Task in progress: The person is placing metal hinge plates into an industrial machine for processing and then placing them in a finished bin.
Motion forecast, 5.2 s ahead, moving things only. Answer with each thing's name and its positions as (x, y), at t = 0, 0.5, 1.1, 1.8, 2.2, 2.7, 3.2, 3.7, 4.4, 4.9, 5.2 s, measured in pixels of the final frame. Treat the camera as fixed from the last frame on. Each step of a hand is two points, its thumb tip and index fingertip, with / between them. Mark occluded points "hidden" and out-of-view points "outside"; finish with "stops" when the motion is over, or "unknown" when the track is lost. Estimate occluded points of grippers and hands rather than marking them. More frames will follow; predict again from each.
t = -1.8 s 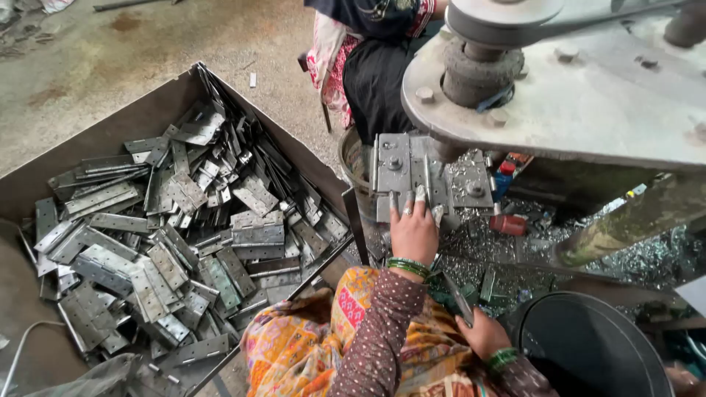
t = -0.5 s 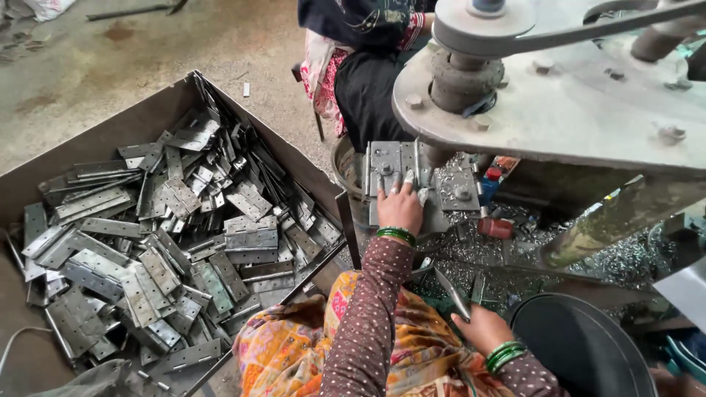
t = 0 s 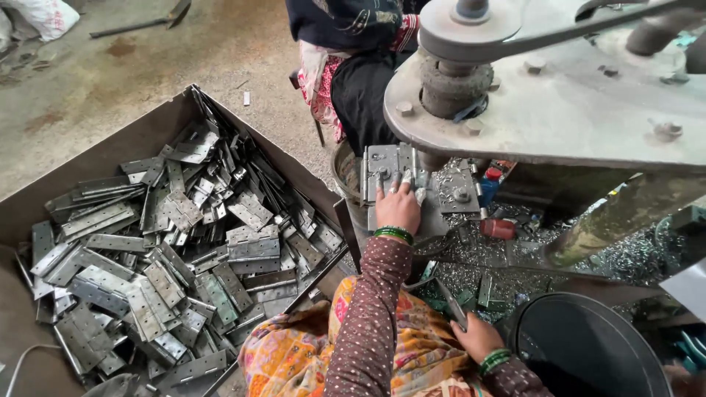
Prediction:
steel hinge plate: (414, 167) (431, 228) (404, 207) (421, 196) (418, 186) (417, 186) (418, 183) (419, 166) (410, 168) stops
tarnished steel hinge plate: (254, 249) (254, 249) (254, 249) (254, 249) (254, 249) (254, 249) (254, 249) (254, 249) (254, 249) (235, 258) (243, 262)
metal machine lever handle: (453, 305) (453, 291) (453, 294) (450, 303) (457, 292) (456, 296) (453, 303) (454, 305) (460, 295) (492, 291) (501, 296)
left hand: (411, 197)/(411, 200) (421, 258)/(421, 245) (411, 214)/(405, 191) (427, 228)/(418, 216) (423, 222)/(418, 215) (420, 222)/(414, 216) (423, 225)/(417, 219) (420, 220)/(418, 214) (414, 217)/(406, 216) (246, 260)/(238, 234) (240, 251)/(243, 240)
right hand: (453, 324)/(463, 326) (452, 313)/(469, 315) (452, 314)/(469, 319) (449, 317)/(462, 315) (457, 314)/(474, 315) (455, 314)/(471, 313) (451, 317)/(465, 315) (451, 318)/(464, 316) (456, 314)/(470, 310) (486, 311)/(502, 310) (492, 309)/(508, 308)

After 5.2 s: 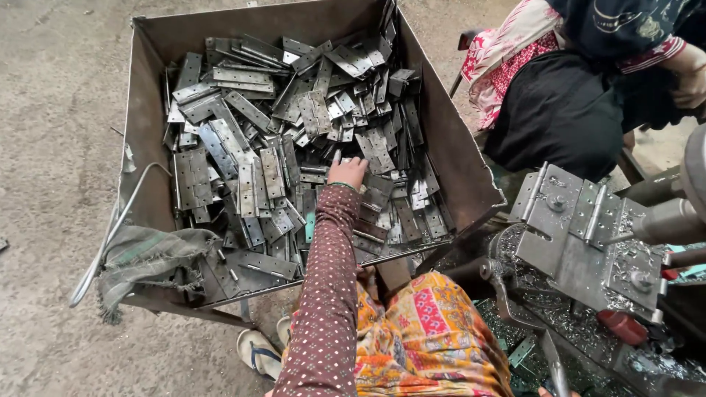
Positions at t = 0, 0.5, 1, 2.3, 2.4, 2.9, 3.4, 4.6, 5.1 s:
steel hinge plate: (595, 215) (595, 215) (595, 215) (616, 190) (619, 181) hidden hidden hidden hidden
tarnished steel hinge plate: (359, 185) (381, 200) (586, 244) (609, 238) (615, 229) (616, 215) (631, 212) (631, 273) (575, 242)
metal machine lever handle: (556, 369) (539, 356) (537, 351) (542, 348) (529, 349) (533, 344) (533, 344) (544, 347) (547, 345)
left hand: (357, 173)/(364, 163) (384, 206)/(389, 198) (558, 277)/(585, 253) (578, 269)/(575, 255) (581, 262)/(577, 249) (584, 248)/(577, 244) (586, 251)/(587, 246) (617, 293)/(606, 287) (567, 274)/(544, 244)
right hand: (540, 375)/(554, 383) (528, 373)/(538, 382) (527, 367)/(537, 379) (530, 366)/(540, 383) (516, 365)/(524, 377) (519, 360)/(536, 379) (522, 364)/(529, 372) (534, 365)/(543, 379) (536, 366)/(552, 381)

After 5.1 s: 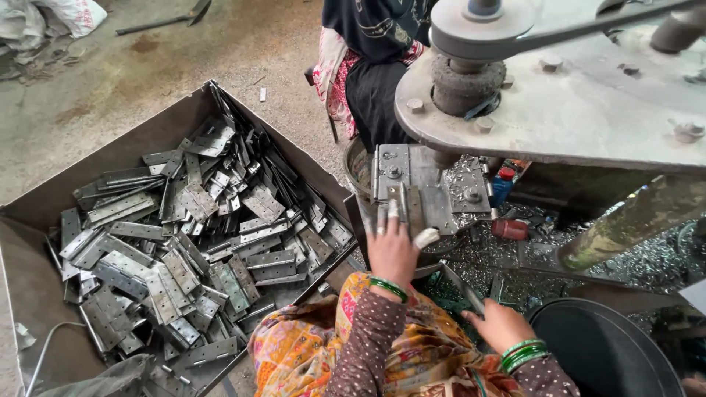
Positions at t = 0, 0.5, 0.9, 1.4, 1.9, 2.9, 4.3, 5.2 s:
tarnished steel hinge plate: (404, 208) (430, 198) (429, 200) (429, 198) (427, 187) (422, 167) (418, 168) (422, 161)
steel hinge plate: (270, 262) (270, 262) (270, 262) (270, 262) (270, 262) (270, 262) (367, 220) (430, 203)
metal machine lever handle: (466, 291) (465, 305) (468, 298) (469, 301) (463, 306) (462, 311) (469, 302) (463, 309)
left hand: (422, 233)/(397, 220) (440, 224)/(426, 218) (437, 229)/(428, 220) (432, 227)/(427, 220) (431, 231)/(427, 223) (422, 206)/(422, 208) (352, 216)/(353, 193) (438, 235)/(426, 225)
right hand: (465, 314)/(487, 317) (461, 320)/(477, 323) (467, 319)/(485, 320) (468, 322)/(484, 323) (461, 321)/(474, 319) (459, 325)/(472, 323) (466, 323)/(483, 328) (460, 328)/(474, 330)

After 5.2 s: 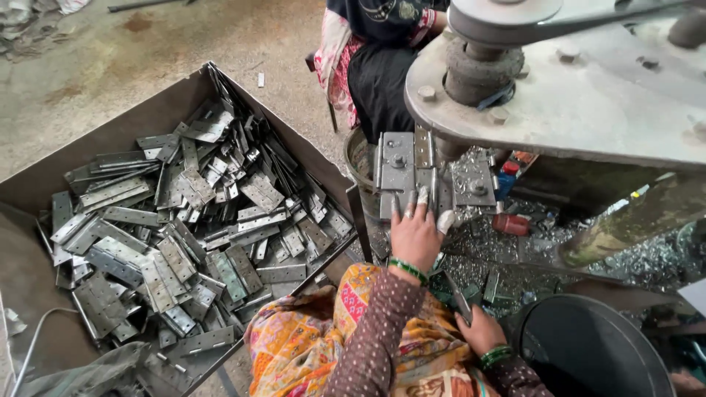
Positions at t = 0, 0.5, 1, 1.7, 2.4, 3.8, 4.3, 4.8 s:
steel hinge plate: (434, 192) (429, 177) (431, 163) (431, 156) (439, 212) (434, 189) (429, 175) (432, 158)
metal machine lever handle: (460, 300) (460, 300) (465, 294) (461, 302) (465, 282) (462, 296) stops
left hand: (440, 224)/(428, 214) (430, 212)/(424, 206) (432, 197)/(431, 197) (428, 190)/(427, 190) (432, 236)/(430, 226) (439, 225)/(430, 214) (431, 208)/(427, 198) (433, 193)/(431, 193)
right hand: (457, 318)/(471, 320) (457, 314)/(472, 316) (461, 312)/(477, 314) (456, 317)/(472, 317) (463, 306)/(482, 308) (457, 312)/(470, 311) stops

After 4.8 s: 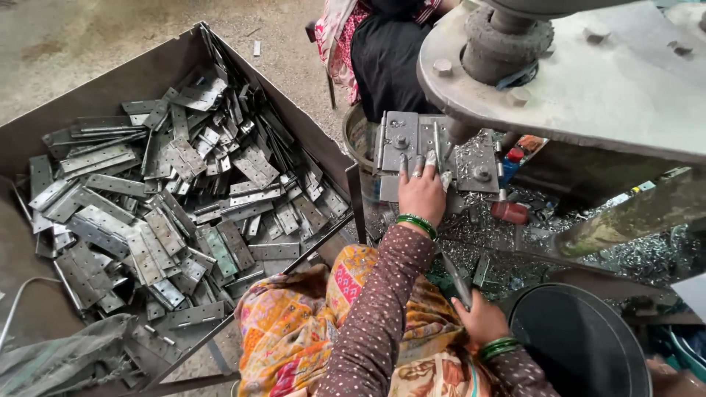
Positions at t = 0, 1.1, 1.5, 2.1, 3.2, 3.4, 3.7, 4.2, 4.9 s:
steel hinge plate: (437, 147) (438, 121) stops
metal machine lever handle: (459, 282) (470, 275) (487, 257) (487, 257) (487, 257) (487, 257) (487, 257) (482, 250) (477, 249)
left hand: (437, 183)/(434, 183) (424, 260)/(423, 238) (386, 266)/(388, 243) (385, 261)/(384, 239) (374, 269)/(374, 248) (366, 267)/(366, 246) (318, 251)/(309, 232) (226, 247)/(211, 243) (234, 249)/(224, 250)
right hand: (455, 299)/(471, 302) (468, 299)/(492, 286) unknown

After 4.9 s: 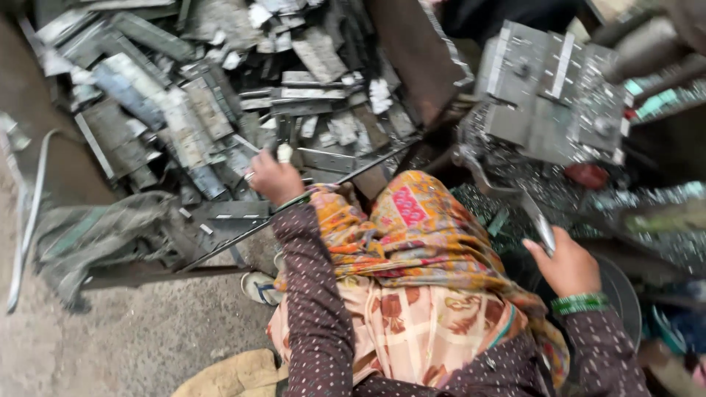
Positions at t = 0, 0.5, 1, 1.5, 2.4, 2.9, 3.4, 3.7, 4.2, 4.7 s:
greenish steel hinge plate: (265, 152) (464, 119) (547, 135) (565, 124) (568, 105) (582, 91) (581, 80) (574, 84) (561, 167) (540, 130)
metal machine lever handle: (541, 226) (537, 224) (528, 225) (513, 240) (511, 238) (507, 241) (502, 246) (516, 241) (521, 235) (521, 241)
left hand: (282, 155)/(270, 154) (482, 139)/(466, 126) (545, 176)/(536, 151) (564, 159)/(558, 145) (560, 152)/(554, 140) (567, 144)/(563, 136) (564, 124)/(558, 123) (559, 136)/(552, 136) (560, 180)/(565, 169) (549, 146)/(558, 126)
right hand: (528, 243)/(551, 234) (536, 249)/(561, 245) (533, 252)/(558, 247) (512, 256)/(525, 259) (514, 254)/(529, 253) (507, 255)/(523, 255) (502, 262)/(516, 264) (517, 263)/(533, 263) (525, 260)/(543, 260) (524, 262)/(543, 263)

